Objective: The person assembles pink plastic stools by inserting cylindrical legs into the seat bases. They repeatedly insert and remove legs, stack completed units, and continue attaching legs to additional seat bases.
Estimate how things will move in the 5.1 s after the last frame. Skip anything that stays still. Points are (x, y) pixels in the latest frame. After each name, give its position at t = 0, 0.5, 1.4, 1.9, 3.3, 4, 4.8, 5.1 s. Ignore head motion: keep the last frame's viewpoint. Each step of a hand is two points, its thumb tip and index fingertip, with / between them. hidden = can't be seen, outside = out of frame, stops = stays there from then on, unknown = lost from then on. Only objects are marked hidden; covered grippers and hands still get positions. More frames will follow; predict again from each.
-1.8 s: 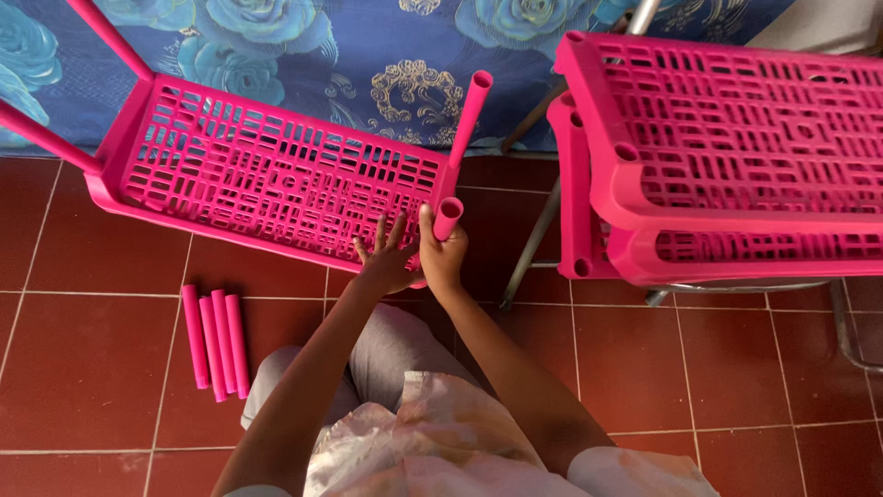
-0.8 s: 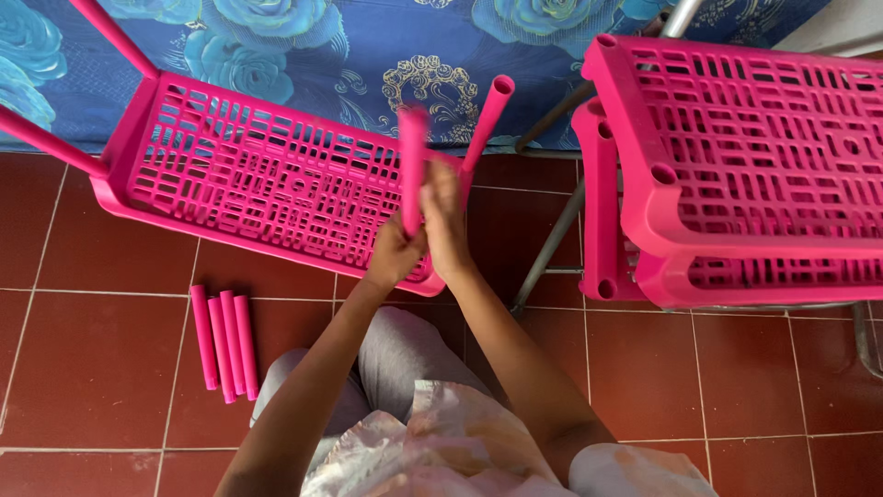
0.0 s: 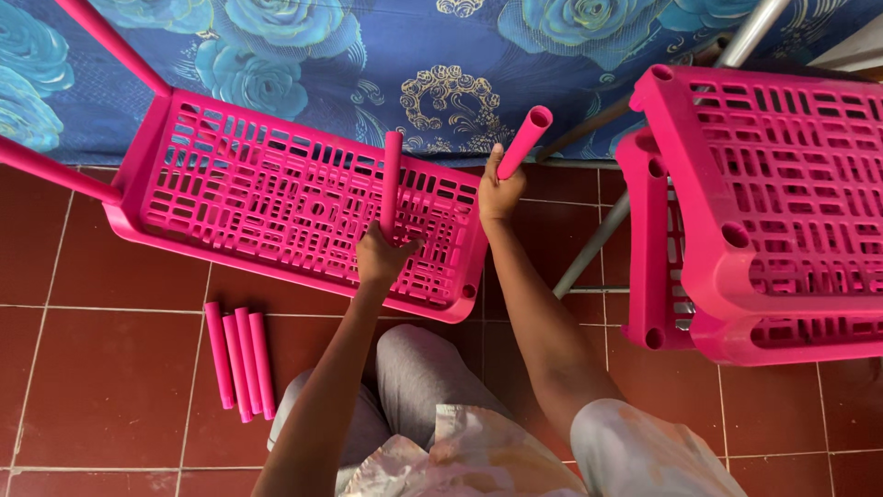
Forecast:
pink slotted plastic tray: (317, 208) (319, 209) (312, 207) (333, 228) (333, 228) (333, 228) (363, 240) (384, 234)
pink plastic tube leg: (390, 191) (392, 194) (389, 193) (288, 212) (208, 366) (179, 367) (117, 370) (117, 370)
pink plastic tube leg: (519, 149) (525, 147) (503, 152) (293, 202) (211, 376) hidden hidden hidden
pink plastic tube leg: (52, 170) (52, 170) (52, 170) (52, 170) (52, 170) (52, 170) (111, 260) (133, 251)
left hand: (421, 244)/(389, 236) (422, 245)/(392, 241) (420, 246)/(391, 239) (351, 245)/(341, 240) (246, 385)/(211, 385) (182, 318)/(125, 305) (185, 277)/(171, 267) (215, 280)/(207, 273)
right hand: (496, 147)/(491, 172) (488, 152)/(490, 172) (482, 142)/(486, 162) (337, 282)/(331, 248) (221, 324)/(200, 294) (265, 311)/(240, 321) (97, 295)/(98, 264) (103, 256)/(131, 278)

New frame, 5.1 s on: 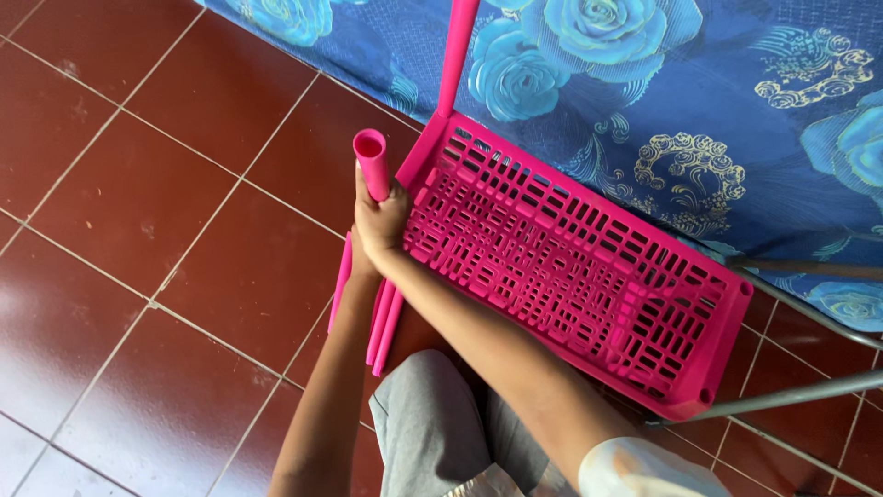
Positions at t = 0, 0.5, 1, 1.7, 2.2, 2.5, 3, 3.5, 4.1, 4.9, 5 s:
pink slotted plastic tray: (557, 264) (557, 264) (560, 262) (563, 258) (563, 258) (566, 265) (566, 262) (566, 265) (568, 268) (586, 272) (586, 271)
pink plastic tube leg: (375, 174) (377, 178) (379, 179) (385, 180) (382, 182) (381, 185) (382, 186) (416, 157) (412, 152) (403, 117) (403, 121)
pink plastic tube leg: (457, 52) (457, 52) (457, 52) (457, 52) (457, 52) (457, 52) (457, 52) (457, 52) (457, 52) (472, 62) (470, 62)
left hand: (392, 224)/(386, 213) (396, 224)/(388, 214) (395, 222)/(387, 210) (395, 218)/(388, 205) (400, 223)/(390, 202) (399, 224)/(392, 214) (404, 225)/(394, 208) (411, 232)/(389, 211) (417, 253)/(406, 197) (443, 187)/(392, 176) (445, 187)/(393, 176)
right hand: (358, 168)/(364, 198) (362, 165)/(367, 192) (358, 171)/(372, 197) (363, 169)/(374, 196) (352, 195)/(372, 209) (364, 179)/(376, 204) (353, 196)/(380, 216) (375, 161)/(386, 197) (387, 174)/(400, 190) (445, 74)/(449, 87) (445, 70)/(450, 98)

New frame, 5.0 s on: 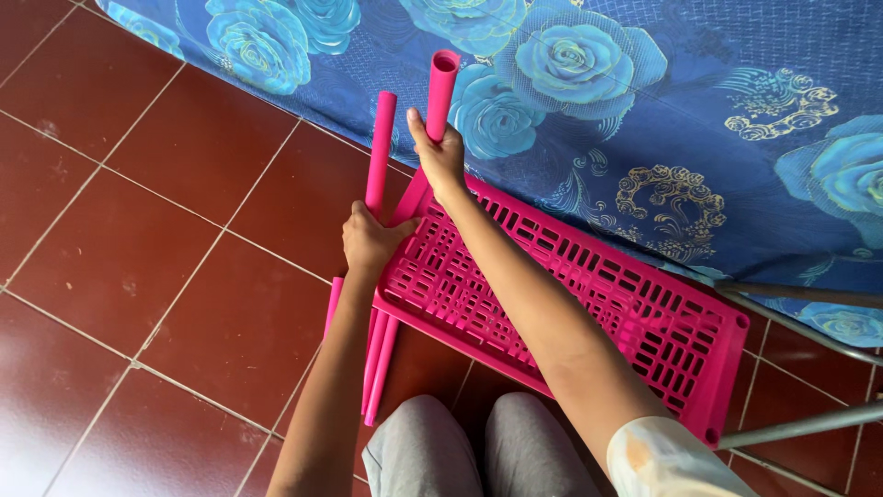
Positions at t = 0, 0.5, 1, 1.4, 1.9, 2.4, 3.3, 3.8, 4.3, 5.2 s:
pink slotted plastic tray: (561, 301) (569, 303) (564, 301) (557, 304) (523, 288) (523, 288) (523, 288) (523, 288) (521, 289) (528, 288)
pink plastic tube leg: (378, 163) (389, 163) (390, 162) (386, 163) (331, 258) (249, 367) (287, 324) (287, 324) (282, 345) (282, 345)
pink plastic tube leg: (439, 108) (444, 107) (441, 108) (471, 87) (371, 260) (267, 358) (301, 330) (302, 329) (294, 350) (294, 350)
left hand: (420, 224)/(370, 216) (425, 225)/(381, 220) (425, 226)/(381, 221) (419, 221)/(376, 221) (379, 332)/(377, 303) (296, 388)/(283, 381) (303, 381)/(274, 344) (305, 372)/(273, 352) (348, 319)/(321, 289) (372, 263)/(368, 254)
right hand: (415, 116)/(421, 141) (414, 117)/(427, 148) (409, 126)/(429, 150) (427, 109)/(441, 116) (368, 293)/(354, 291) (375, 392)/(369, 366) (366, 365)/(357, 361) (396, 336)/(384, 327) (422, 328)/(404, 301) (426, 328)/(414, 307)

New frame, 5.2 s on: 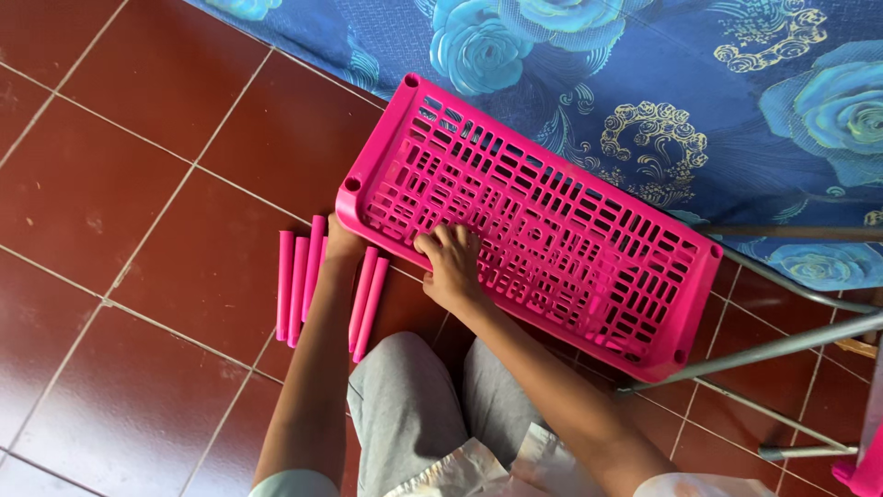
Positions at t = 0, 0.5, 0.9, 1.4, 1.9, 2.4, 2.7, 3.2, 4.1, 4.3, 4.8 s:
pink slotted plastic tray: (534, 232) (532, 239) (546, 260) (519, 249) (498, 243) (495, 234) (502, 241) (497, 236) (528, 252) (531, 258) (558, 286)
left hand: (370, 211)/(365, 201) (369, 213)/(373, 205) (431, 271)/(449, 258) (546, 325)/(552, 324) (552, 330)/(554, 333) (546, 331)/(549, 334) (536, 332)/(471, 302) (637, 278)/(625, 232) (723, 300)/(658, 262) (735, 319)/(666, 279) (796, 361)/(708, 285)
right hand: (432, 272)/(420, 250) (428, 270)/(421, 254) (505, 304)/(511, 278) (641, 386)/(679, 342) (596, 366)/(602, 353) (604, 363)/(612, 336) (670, 312)/(655, 290) (635, 277)/(664, 258) (639, 283)/(640, 289) (651, 285)/(647, 278) (677, 370)/(675, 337)

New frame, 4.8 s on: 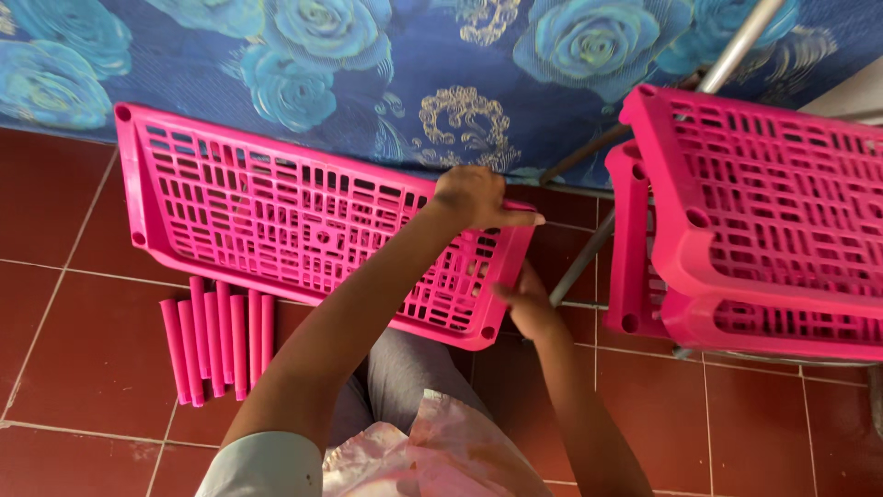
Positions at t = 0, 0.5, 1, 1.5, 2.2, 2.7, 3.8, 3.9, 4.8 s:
pink slotted plastic tray: (323, 236) (354, 214) (358, 203) (541, 202) (807, 163) (831, 170) (782, 140) stops
pink slotted tray with legs: hidden (411, 372) (411, 372) (411, 372) (411, 372) (411, 372) (411, 372) (411, 372) (343, 188)
pink plastic tube leg: hidden hidden hidden (530, 395) (530, 395) (530, 395) hidden hidden (444, 251)
pink plastic tube leg: hidden hidden hidden hidden (522, 244) (522, 244) (522, 244) (522, 244) (460, 172)
left hand: (540, 224)/(484, 198) (430, 218)/(405, 159) (227, 254)/(145, 264) (254, 212)/(318, 187) (636, 203)/(640, 202) (626, 159)/(640, 166) (418, 243)/(415, 236) (393, 259)/(385, 249) (397, 301)/(392, 254)
right hand: (497, 276)/(495, 252) (507, 262)/(518, 233) (580, 239)/(584, 214) outside/(848, 197) outside outside (471, 286)/(495, 236) (453, 269)/(491, 213) (439, 241)/(448, 229)

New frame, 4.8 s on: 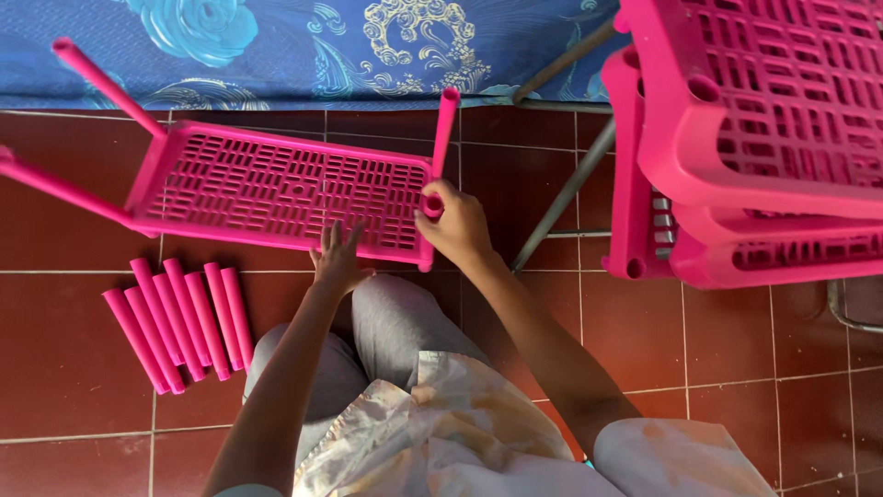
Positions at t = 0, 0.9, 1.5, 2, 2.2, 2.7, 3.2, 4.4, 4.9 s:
pink slotted tray with legs: (294, 191) outside outside outside (188, 442) (172, 437) hidden hidden hidden
pink plastic tube leg: (429, 229) (341, 252) (371, 261) (375, 260) (392, 231) (451, 215) (413, 213) (363, 265) (370, 269)
pink plastic tube leg: (443, 133) (435, 329) (451, 362) (453, 359) (451, 337) (407, 303) (384, 287) (311, 437) (318, 389)
left hand: (373, 274)/(359, 223) (269, 304)/(257, 286) (310, 307)/(301, 303) (307, 312)/(298, 306) (303, 323)/(289, 310) (256, 319)/(240, 303) (221, 360)/(244, 307) (269, 310)/(220, 319) (275, 309)/(220, 312)
right hand: (418, 212)/(427, 197) (334, 214)/(328, 236) (338, 255)/(356, 292) (337, 250)/(349, 288) (351, 225)/(366, 252) (396, 220)/(422, 199) (369, 224)/(371, 204) (330, 251)/(335, 260) (337, 242)/(341, 253)

